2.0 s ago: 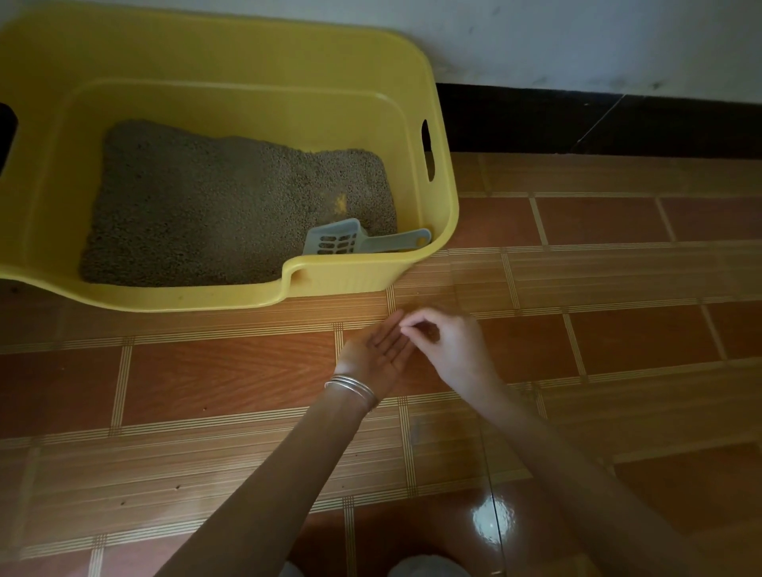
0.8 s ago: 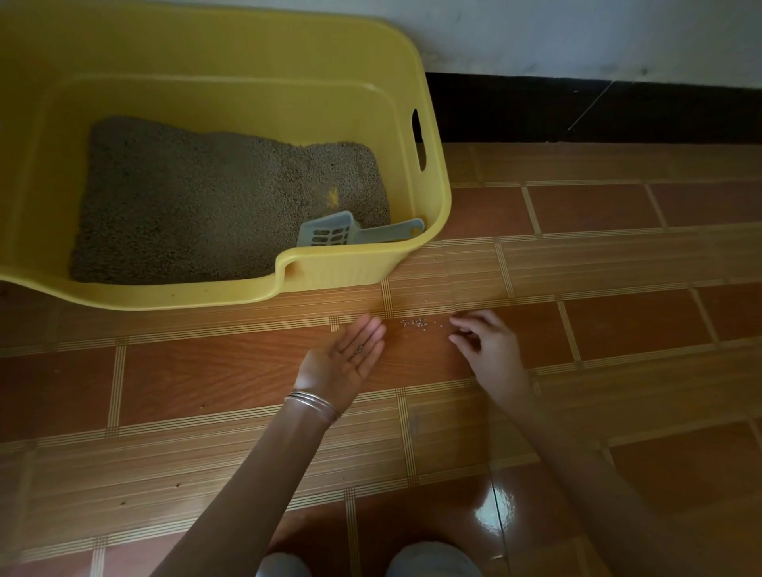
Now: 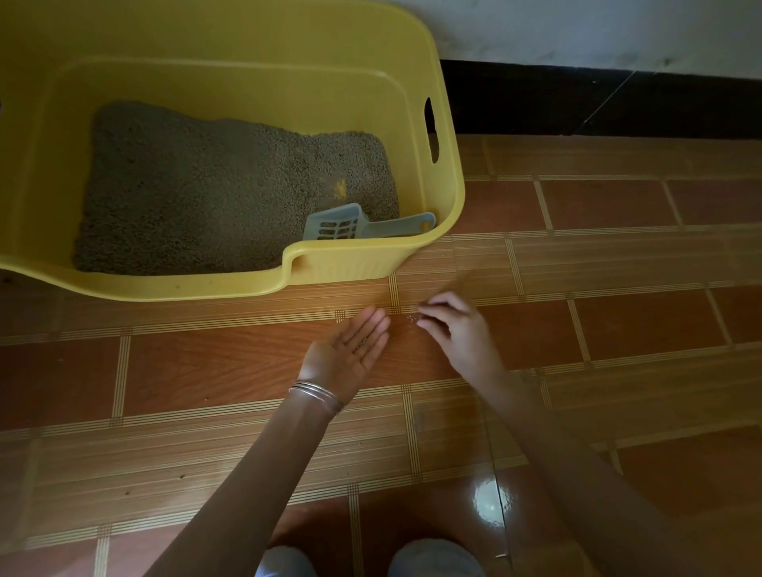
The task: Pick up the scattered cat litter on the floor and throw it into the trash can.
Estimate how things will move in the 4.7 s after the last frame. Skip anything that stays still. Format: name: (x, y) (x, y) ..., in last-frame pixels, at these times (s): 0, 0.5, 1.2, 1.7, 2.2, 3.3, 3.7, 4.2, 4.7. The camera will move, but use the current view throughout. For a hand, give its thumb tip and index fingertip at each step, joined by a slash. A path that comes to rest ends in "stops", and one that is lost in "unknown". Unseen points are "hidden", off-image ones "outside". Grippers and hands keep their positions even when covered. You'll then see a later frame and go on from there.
gray cat litter granules: (361, 344) (357, 344) (381, 344) (349, 341) (366, 347) (346, 340) stops
left hand: (357, 322)/(383, 313) (352, 329)/(379, 316) (376, 322)/(401, 315) (345, 322)/(368, 311) (360, 327)/(386, 320) (336, 324)/(364, 310) (338, 326)/(365, 314) stops
right hand: (418, 323)/(420, 308) (422, 313)/(423, 315) (411, 322)/(409, 307) (427, 323)/(429, 307) (431, 318)/(433, 317) (437, 305)/(429, 290) (432, 324)/(425, 310) (411, 335)/(408, 316) (398, 340)/(402, 324)

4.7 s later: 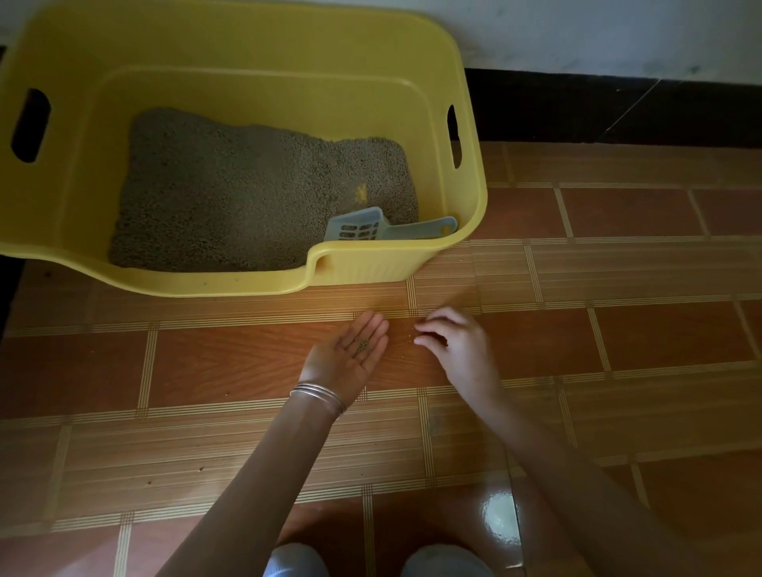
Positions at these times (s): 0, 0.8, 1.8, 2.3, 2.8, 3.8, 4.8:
gray cat litter granules: (363, 345) (369, 348) (360, 347) (357, 349) (358, 349) (388, 358) (361, 350)
left hand: (355, 328)/(381, 318) (361, 330)/(388, 323) (350, 331)/(379, 321) (347, 334)/(375, 321) (348, 333)/(377, 324) (381, 338)/(404, 337) (354, 332)/(380, 324)
right hand: (415, 343)/(419, 328) (427, 337)/(425, 334) (437, 351)/(438, 331) (449, 356)/(453, 331) (417, 346)/(424, 318) (392, 339)/(391, 335) (414, 331)/(417, 327)

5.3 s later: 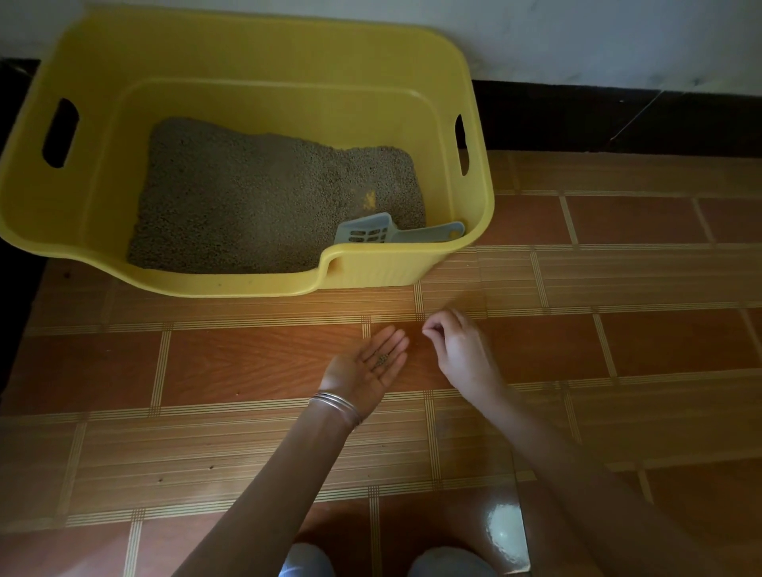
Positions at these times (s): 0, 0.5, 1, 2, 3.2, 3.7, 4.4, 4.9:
gray cat litter granules: (380, 359) (383, 355) (365, 357) stops
left hand: (374, 342)/(402, 335) (376, 340)/(404, 333) (361, 340)/(387, 333) stops
right hand: (428, 333)/(430, 332) (446, 340)/(446, 328) (421, 338)/(425, 330) (441, 344)/(442, 331) (411, 340)/(418, 327) (417, 331)/(423, 331) (441, 345)/(444, 327) (420, 334)/(425, 331)

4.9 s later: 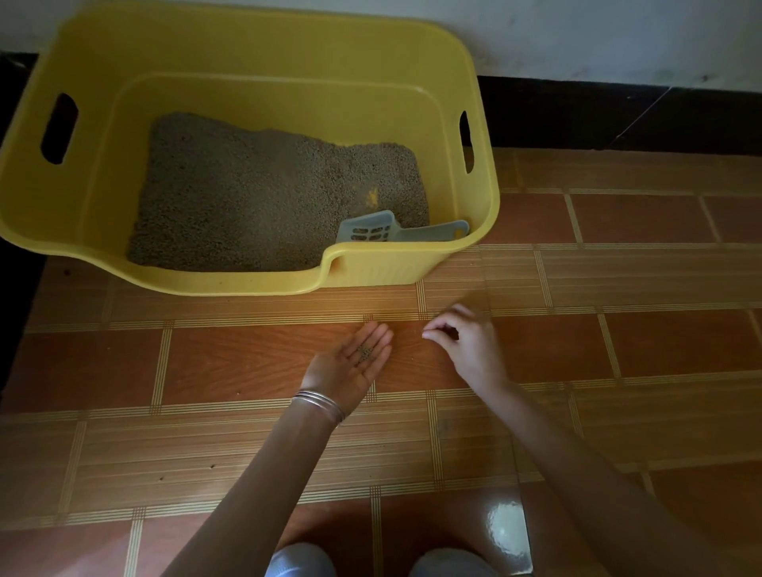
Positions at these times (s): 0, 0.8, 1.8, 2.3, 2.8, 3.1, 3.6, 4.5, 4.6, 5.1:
gray cat litter granules: (366, 353) (363, 352) (371, 353) (367, 355) (379, 360) (382, 357) (365, 354) (369, 357) (367, 355) (362, 356)
left hand: (358, 337)/(385, 331) (358, 335)/(382, 329) (366, 338)/(392, 331) (362, 337)/(386, 332) (372, 342)/(397, 337) (376, 342)/(403, 336) (360, 336)/(385, 333) (365, 337)/(391, 333) (363, 337)/(389, 334) (357, 339)/(384, 333)
right hand: (423, 333)/(428, 330) (417, 329)/(420, 329) (436, 341)/(441, 322) (419, 333)/(421, 326) (408, 330)/(411, 334) (431, 328)/(428, 319) (420, 329)/(424, 322) (433, 324)/(432, 315) (434, 331)/(434, 320) (434, 321)/(439, 310)

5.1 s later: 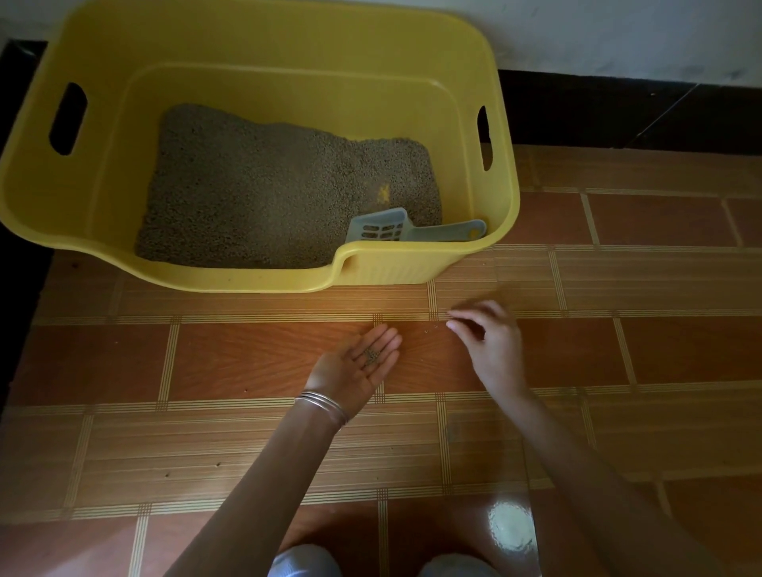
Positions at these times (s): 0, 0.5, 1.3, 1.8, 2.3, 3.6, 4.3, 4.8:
gray cat litter granules: (371, 356) (375, 355) (376, 356) (376, 356) (373, 359) (393, 296) hidden hidden
left hand: (367, 338)/(394, 333) (373, 337)/(397, 332) (374, 338)/(398, 333) (373, 340)/(400, 335) (371, 343)/(397, 338) (382, 269)/(430, 262) unknown
right hand: (446, 322)/(450, 311) (428, 331)/(432, 318) (425, 324)/(430, 330) (442, 332)/(444, 320) (426, 327)/(430, 325) (574, 268)/(575, 209) outside unknown

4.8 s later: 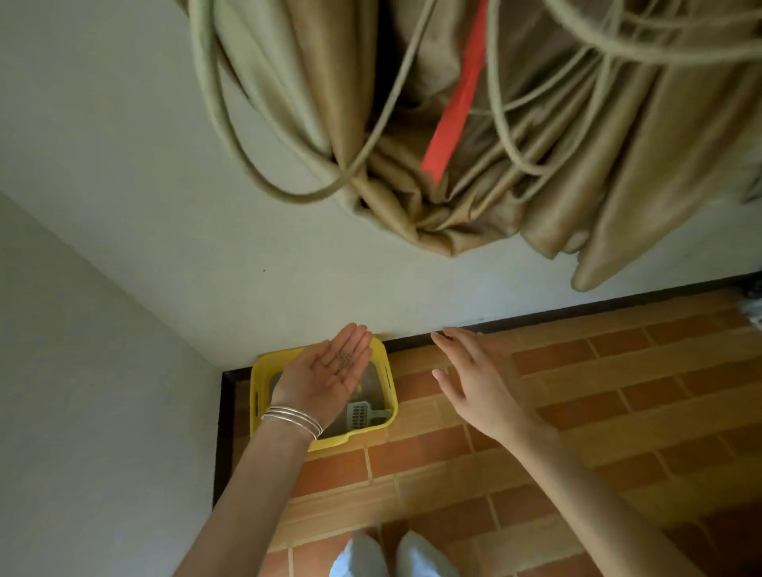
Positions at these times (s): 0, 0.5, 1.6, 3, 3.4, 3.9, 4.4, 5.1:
gray cat litter granules: (345, 358) (498, 347) outside outside outside outside outside outside
left hand: (338, 346)/(362, 331) (483, 322)/(541, 311) outside outside outside outside outside outside
right hand: (435, 368)/(437, 339) (653, 416)/(645, 356) outside outside outside outside outside outside

